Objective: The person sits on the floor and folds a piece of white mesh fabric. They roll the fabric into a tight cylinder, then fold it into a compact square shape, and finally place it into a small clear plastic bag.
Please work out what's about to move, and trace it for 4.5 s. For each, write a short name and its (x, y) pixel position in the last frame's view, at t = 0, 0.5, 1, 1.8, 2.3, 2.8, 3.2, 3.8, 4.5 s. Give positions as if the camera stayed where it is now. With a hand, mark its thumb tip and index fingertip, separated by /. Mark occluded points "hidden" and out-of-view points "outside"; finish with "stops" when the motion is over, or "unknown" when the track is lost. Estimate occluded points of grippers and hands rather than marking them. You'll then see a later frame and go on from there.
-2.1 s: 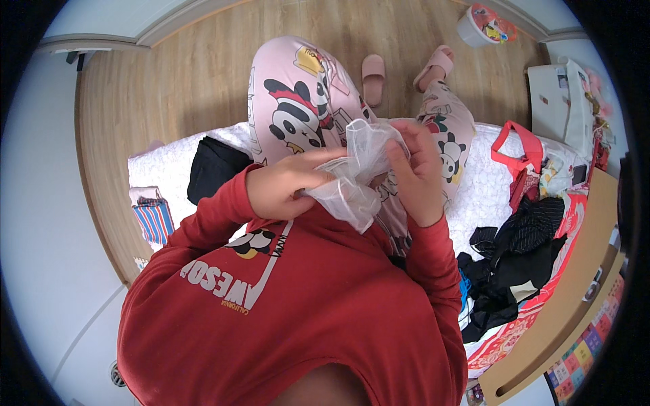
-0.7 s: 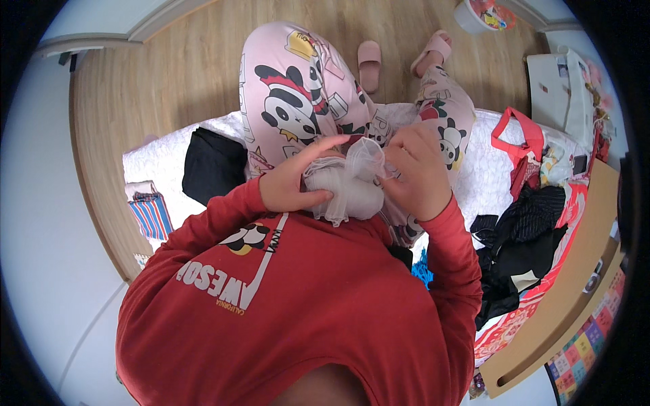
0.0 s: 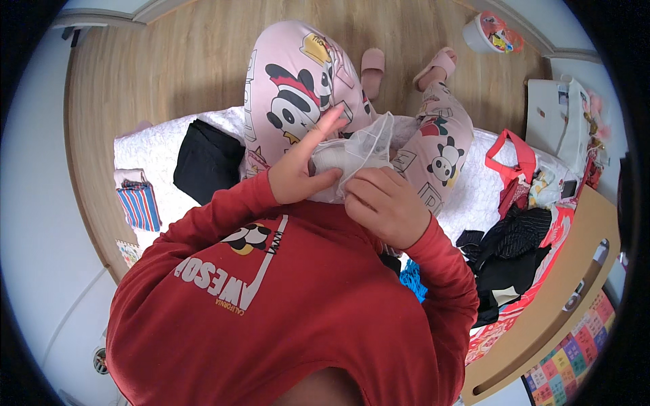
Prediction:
white mesh drawstring pouch with white fabric inside: (350, 162) (358, 117) (287, 109) (279, 118) (285, 121) (281, 123) (286, 125) (284, 119) (289, 123)
left hand: (336, 174)/(337, 104) (339, 144)/(316, 66) (267, 127)/(246, 59) (272, 135)/(262, 133) (267, 121)/(261, 115) (232, 116)/(245, 107) (243, 115)/(261, 110) (235, 103)/(237, 105) (245, 109)/(246, 111)
right hand: (360, 211)/(355, 202) (375, 144)/(385, 134) (303, 114)/(319, 105) (302, 120)/(308, 118) (306, 123)/(308, 114) (331, 113)/(329, 107) (325, 103)/(322, 105) (326, 80)/(324, 85) (327, 88)/(322, 98)

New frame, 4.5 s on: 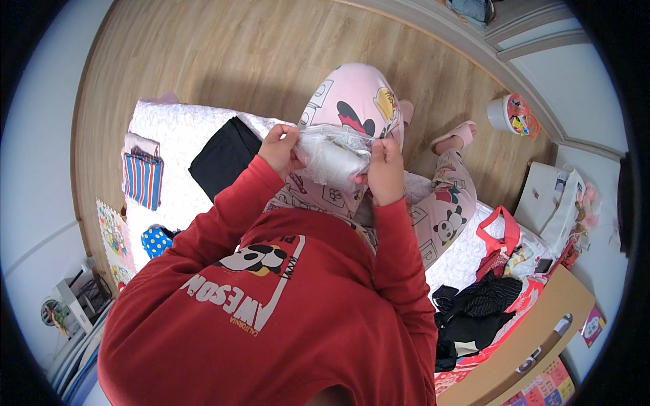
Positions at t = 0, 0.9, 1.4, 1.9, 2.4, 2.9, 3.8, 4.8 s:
white mesh drawstring pouch with white fabric inside: (334, 156) (334, 165) (329, 167) (327, 169) (324, 169) (362, 149) (375, 153) (377, 149)
left hand: (296, 128)/(295, 130) (308, 177)/(309, 156) (308, 139)/(299, 140) (291, 161)/(288, 167) (294, 144)/(293, 148) (319, 140)/(345, 142) (343, 166)/(359, 153) (341, 120)/(359, 120)
right hand: (379, 139)/(371, 145) (374, 167)/(365, 167) (364, 162)/(366, 166) (366, 154)/(369, 157) (362, 159)/(369, 165) (392, 155)/(373, 144) (405, 162)/(389, 144) (408, 160)/(386, 137)

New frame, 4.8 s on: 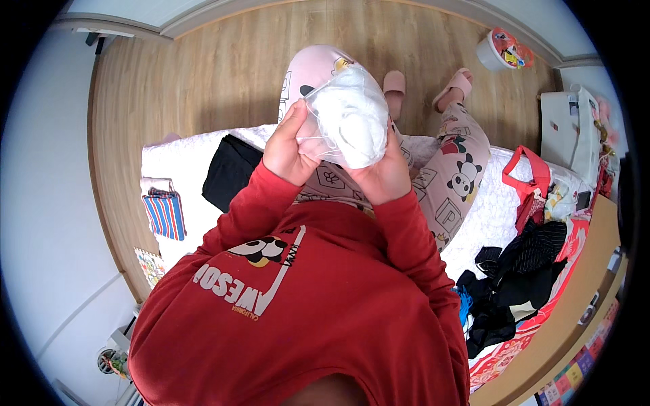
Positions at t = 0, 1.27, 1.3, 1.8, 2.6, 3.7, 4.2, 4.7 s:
white mesh drawstring pouch with white fabric inside: (347, 117) (327, 103) (326, 103) (333, 94) (347, 103) (386, 130) (392, 135) (393, 133)
left hand: (301, 102)/(321, 96) (302, 82)/(322, 75) (301, 81)/(321, 74) (311, 74)/(332, 67) (341, 91)/(353, 79) (353, 100)/(359, 103) (347, 108)/(346, 111) (345, 101)/(329, 111)
right hand: (383, 118)/(354, 102) (370, 136)/(362, 121) (363, 138)/(355, 122) (376, 125)/(370, 119) (393, 115)/(382, 109) (422, 114)/(397, 99) (429, 117)/(400, 102) (429, 120)/(415, 103)

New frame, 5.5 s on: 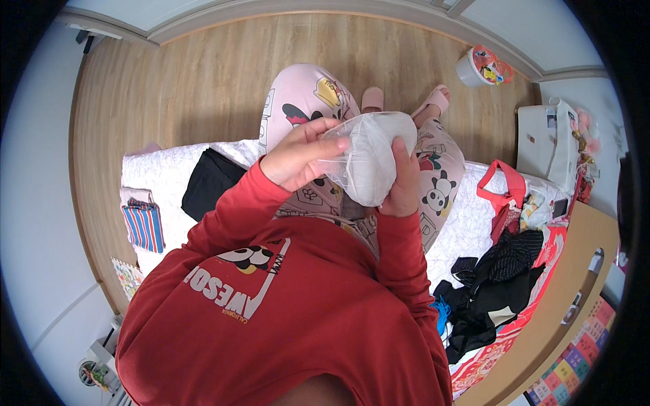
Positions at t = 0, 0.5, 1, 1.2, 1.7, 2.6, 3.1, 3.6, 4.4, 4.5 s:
white mesh drawstring pouch with white fabric inside: (370, 156) (368, 158) (370, 154) (374, 153) (376, 148) (377, 148) (391, 146) (361, 162) (412, 211) (413, 216)
left hand: (341, 133)/(353, 129) (340, 134)/(356, 136) (338, 130)/(354, 128) (353, 158)/(363, 159) (355, 167)/(362, 159) (344, 134)/(356, 141) (339, 114)/(335, 107) (343, 153)/(372, 132) (400, 222)/(420, 195) (397, 221)/(419, 197)
right hand: (396, 138)/(384, 125) (398, 138)/(371, 128) (411, 134)/(385, 123) (416, 137)/(395, 125) (415, 137)/(393, 124) (415, 139)/(389, 121) (424, 143)/(407, 128) (394, 172)/(405, 140) (425, 221)/(430, 203) (425, 229)/(429, 212)

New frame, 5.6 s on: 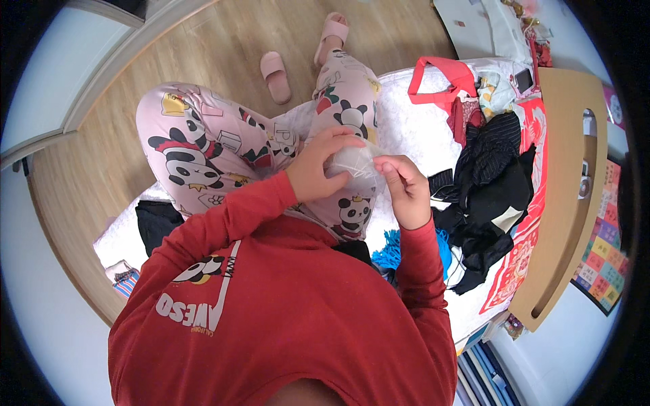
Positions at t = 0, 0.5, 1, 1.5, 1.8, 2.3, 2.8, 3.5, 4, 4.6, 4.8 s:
white mesh drawstring pouch with white fabric inside: (353, 164) (353, 158) (356, 158) (347, 167) (349, 169) (349, 172) (335, 151) (323, 138) (332, 133) (328, 142) (328, 149)
left hand: (345, 174)/(358, 144) (348, 169)/(353, 148) (352, 161)/(353, 137) (318, 186)/(321, 183) (319, 180)/(323, 177) (318, 181)/(323, 168) (332, 167)/(326, 128) (316, 141)/(310, 100) (316, 137)/(320, 104) (326, 142)/(327, 115) (331, 144)/(329, 116)
right hand: (383, 168)/(380, 160) (378, 165)/(379, 159) (356, 185)/(350, 180) (347, 199)/(342, 194) (344, 201)/(340, 192) (352, 189)/(370, 167) (348, 178)/(355, 147) (346, 164)/(349, 131) (365, 150)/(372, 131) (368, 152)/(367, 150) (348, 167)/(347, 165)

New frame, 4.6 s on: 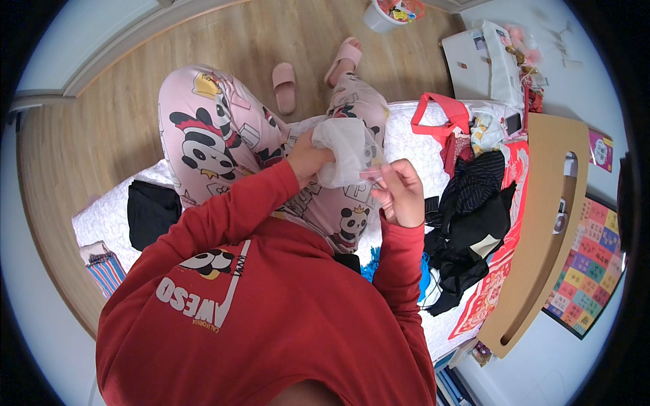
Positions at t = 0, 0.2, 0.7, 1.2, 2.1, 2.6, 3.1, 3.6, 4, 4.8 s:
left hand: (342, 153)/(346, 130) (347, 155)/(348, 131) (345, 159)/(349, 136) (343, 162)/(344, 140) (339, 149)/(340, 131) (342, 152)/(347, 134) (339, 154)/(345, 136) (345, 155)/(355, 145) (323, 129)/(341, 130) (346, 162)/(347, 141)
right hand: (383, 167)/(381, 165) (364, 177)/(362, 175) (357, 171)/(371, 180) (351, 183)/(358, 177) (359, 173)/(374, 184) (359, 172)/(368, 176) (351, 167)/(358, 166) (374, 154)/(366, 153) (364, 166)/(360, 170) (386, 158)/(367, 142)

